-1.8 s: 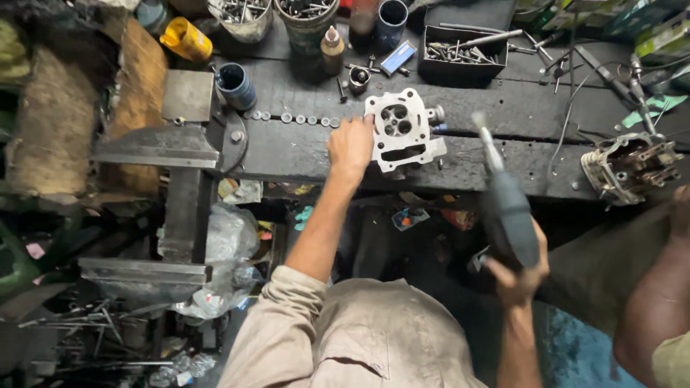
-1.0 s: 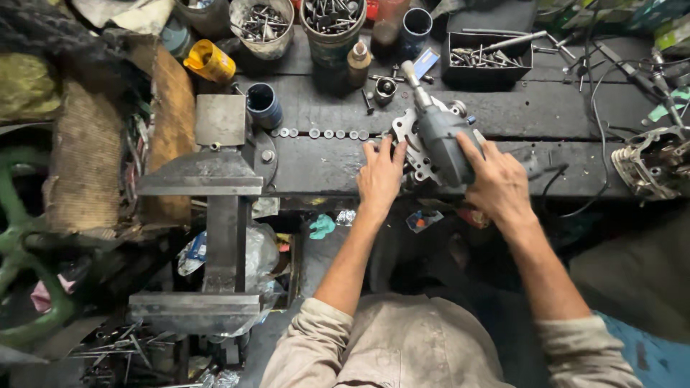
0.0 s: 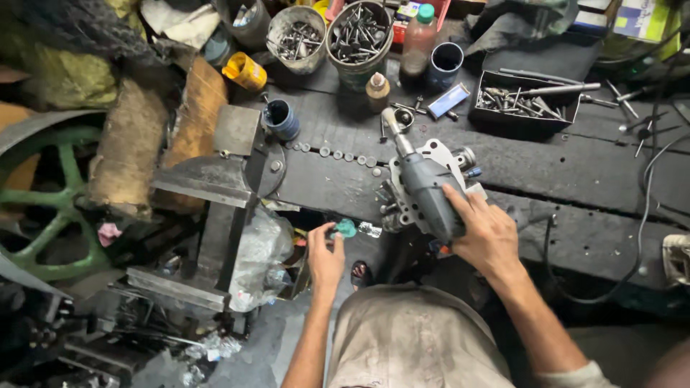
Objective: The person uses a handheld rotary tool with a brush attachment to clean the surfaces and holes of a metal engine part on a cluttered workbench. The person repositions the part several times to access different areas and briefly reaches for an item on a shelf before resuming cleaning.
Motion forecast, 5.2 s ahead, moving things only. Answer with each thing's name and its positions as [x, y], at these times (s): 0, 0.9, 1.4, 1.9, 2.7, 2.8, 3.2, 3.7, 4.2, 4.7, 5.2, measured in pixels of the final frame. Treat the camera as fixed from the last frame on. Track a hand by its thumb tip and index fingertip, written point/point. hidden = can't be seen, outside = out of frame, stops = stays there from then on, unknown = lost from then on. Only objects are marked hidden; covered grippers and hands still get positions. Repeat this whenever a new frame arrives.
grey electric drill with brush attachment: [427, 189] [542, 269] [490, 265] [475, 253] [464, 263] [467, 258] [466, 262] [472, 254] [461, 252] [539, 284] [472, 253]
silver engine cylinder head: [426, 188] [421, 192] [417, 165] [399, 156] [391, 149] [392, 145] [383, 152] [387, 159] [394, 165] stops
left hand: [339, 233]/[332, 222] [404, 168]/[395, 168] [401, 146]/[399, 149] [382, 148]/[392, 159] [385, 145]/[398, 157] [386, 147]/[397, 160] [394, 151]/[395, 159] stops
right hand: [451, 233]/[448, 184] [539, 326]/[576, 273] [500, 324]/[519, 266] [491, 319]/[493, 250] [472, 321]/[485, 257] [470, 320]/[483, 258] [466, 325]/[483, 260] [478, 309]/[491, 246] [479, 308]/[487, 240] [540, 344]/[549, 303] [494, 322]/[493, 245]

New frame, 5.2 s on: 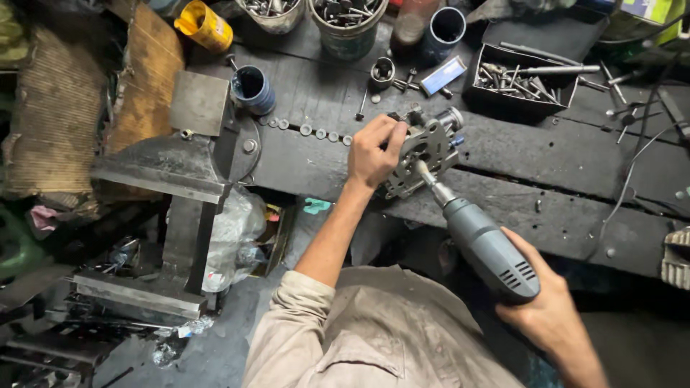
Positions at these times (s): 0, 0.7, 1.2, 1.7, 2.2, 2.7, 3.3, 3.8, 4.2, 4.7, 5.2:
grey electric drill with brush attachment: [482, 239] [489, 206] [495, 202] [512, 211] [498, 236] [528, 243] [514, 233] [536, 264] [489, 260] [480, 247] [463, 263]
silver engine cylinder head: [418, 153] [420, 148] [421, 145] [426, 138] [419, 146] [420, 145] [419, 144] [422, 145] [405, 147] stops
left hand: [402, 124]/[400, 131] [398, 129]/[403, 137] [403, 130]/[403, 141] [416, 131]/[413, 137] [403, 133]/[401, 144] [404, 133]/[404, 141] [406, 136]/[407, 142] [405, 136]/[406, 141] [491, 299]/[521, 240] [502, 287]/[503, 223] [484, 287]/[484, 236]
right hand: [500, 309]/[505, 233] [526, 272]/[501, 259] [507, 264]/[491, 224] [551, 275]/[533, 200] [512, 285]/[510, 224] [570, 301]/[546, 263] [552, 314]/[538, 236] [561, 342]/[564, 256] [505, 336]/[530, 280] [501, 315]/[516, 256] [484, 329]/[488, 267]

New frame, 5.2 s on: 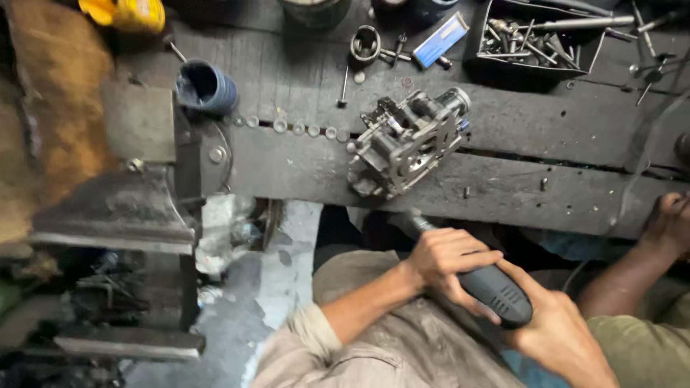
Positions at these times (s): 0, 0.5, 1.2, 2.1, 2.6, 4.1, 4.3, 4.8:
grey electric drill with brush attachment: [474, 274] [482, 267] [479, 250] [473, 258] [494, 272] [481, 243] [481, 242] [488, 254]
left hand: [502, 319]/[503, 261] [497, 327]/[514, 274] [502, 312]/[521, 263] [489, 326]/[506, 265] [500, 331]/[530, 286] [504, 305]/[510, 255] [505, 304]/[510, 254] [513, 312]/[518, 264]
right hand: [494, 334]/[499, 267] [488, 320]/[513, 265] [482, 289]/[510, 238] [473, 307]/[502, 246] [477, 311]/[527, 266] [481, 302]/[501, 238] [482, 306]/[500, 240] [493, 308]/[511, 247]

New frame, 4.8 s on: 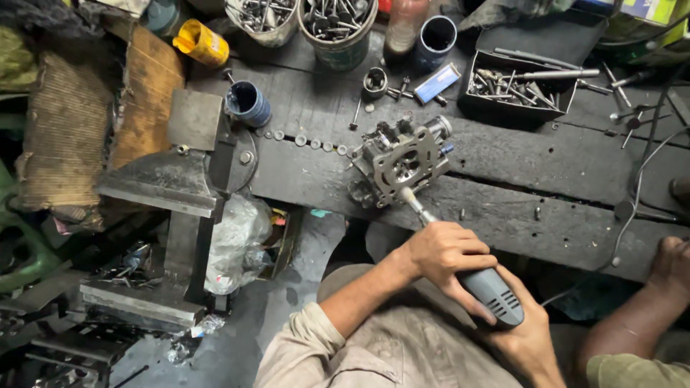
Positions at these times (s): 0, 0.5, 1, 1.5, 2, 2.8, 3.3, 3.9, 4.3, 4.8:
grey electric drill with brush attachment: [469, 264] [490, 257] [521, 278] [541, 293] [479, 244] [484, 265] [453, 239] [475, 222] [464, 230] [459, 232]
silver engine cylinder head: [400, 161] [406, 162] [404, 156] [348, 139] [348, 156] [367, 148] [368, 156] stops
left hand: [486, 311]/[489, 262] [421, 127]/[426, 111] [405, 136]/[398, 105] [316, 151]/[299, 135] [397, 240]/[382, 220] [381, 157]/[368, 119] [365, 160]/[344, 140] [505, 265]/[476, 223] [495, 272]/[474, 231] [483, 284]/[472, 239]
right hand: [478, 327]/[495, 268] [493, 323]/[509, 262] [515, 345]/[530, 279] [525, 337]/[526, 269] [491, 315]/[492, 250] [490, 330]/[503, 268] [466, 300]/[474, 238] [501, 285]/[497, 260] [486, 293]/[485, 257] [474, 301]/[477, 246]

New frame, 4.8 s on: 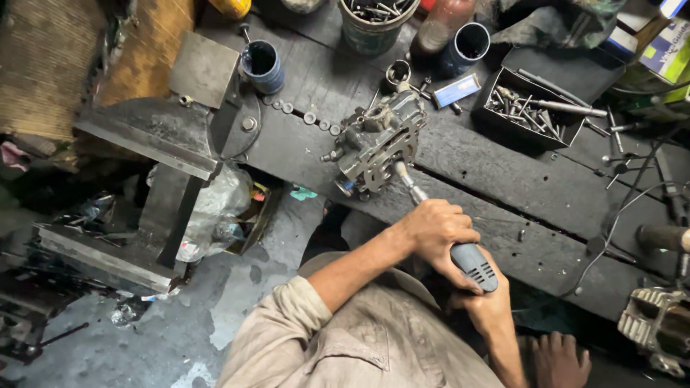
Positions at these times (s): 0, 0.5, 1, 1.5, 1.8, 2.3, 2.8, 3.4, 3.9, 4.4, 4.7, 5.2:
grey electric drill with brush attachment: [451, 235] [450, 230] [462, 225] [471, 211] [470, 211] [469, 219] [454, 229] [434, 240] [439, 241] [432, 225] [466, 201] [473, 234]
left hand: [471, 288]/[465, 243] [481, 278]/[460, 238] [496, 274]/[469, 231] [515, 253]/[487, 207] [513, 253]/[485, 207] [504, 266]/[490, 218] [482, 277]/[474, 233] [454, 285]/[461, 241] [445, 293]/[460, 248] [446, 268]/[451, 220] [496, 229]/[488, 190] [486, 288]/[493, 245]
right hand: [453, 302]/[463, 249] [459, 290]/[463, 267] [483, 291]/[480, 265] [502, 279]/[492, 244] [502, 280]/[493, 246] [483, 284]/[485, 250] [461, 292]/[467, 247] [438, 295]/[458, 250] [434, 295]/[463, 249] [433, 274]/[456, 225] [480, 259]/[484, 215] [457, 292]/[481, 246]

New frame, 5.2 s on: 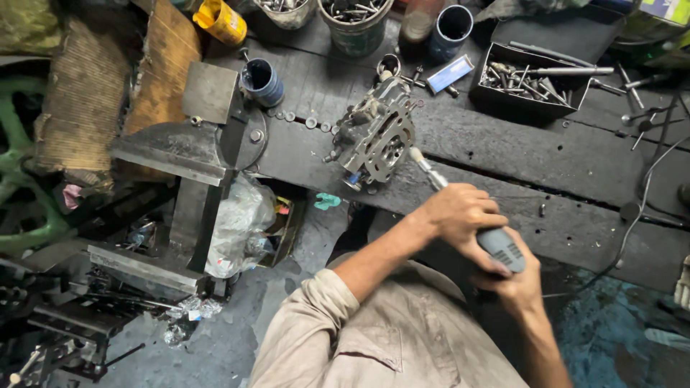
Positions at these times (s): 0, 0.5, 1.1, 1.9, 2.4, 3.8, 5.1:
grey electric drill with brush attachment: [477, 218] [449, 221] [435, 235] [427, 232] [427, 234] [469, 224] [473, 195]
left hand: [495, 268]/[495, 224] [467, 267]/[465, 225] [447, 276]/[452, 229] [431, 278]/[442, 226] [430, 281]/[442, 231] [495, 256]/[477, 219] [515, 217]/[485, 183]
right hand: [472, 278]/[489, 229] [452, 277]/[469, 227] [443, 287]/[461, 235] [431, 284]/[458, 233] [426, 289]/[458, 238] [498, 281]/[494, 233] [516, 246]/[507, 240]

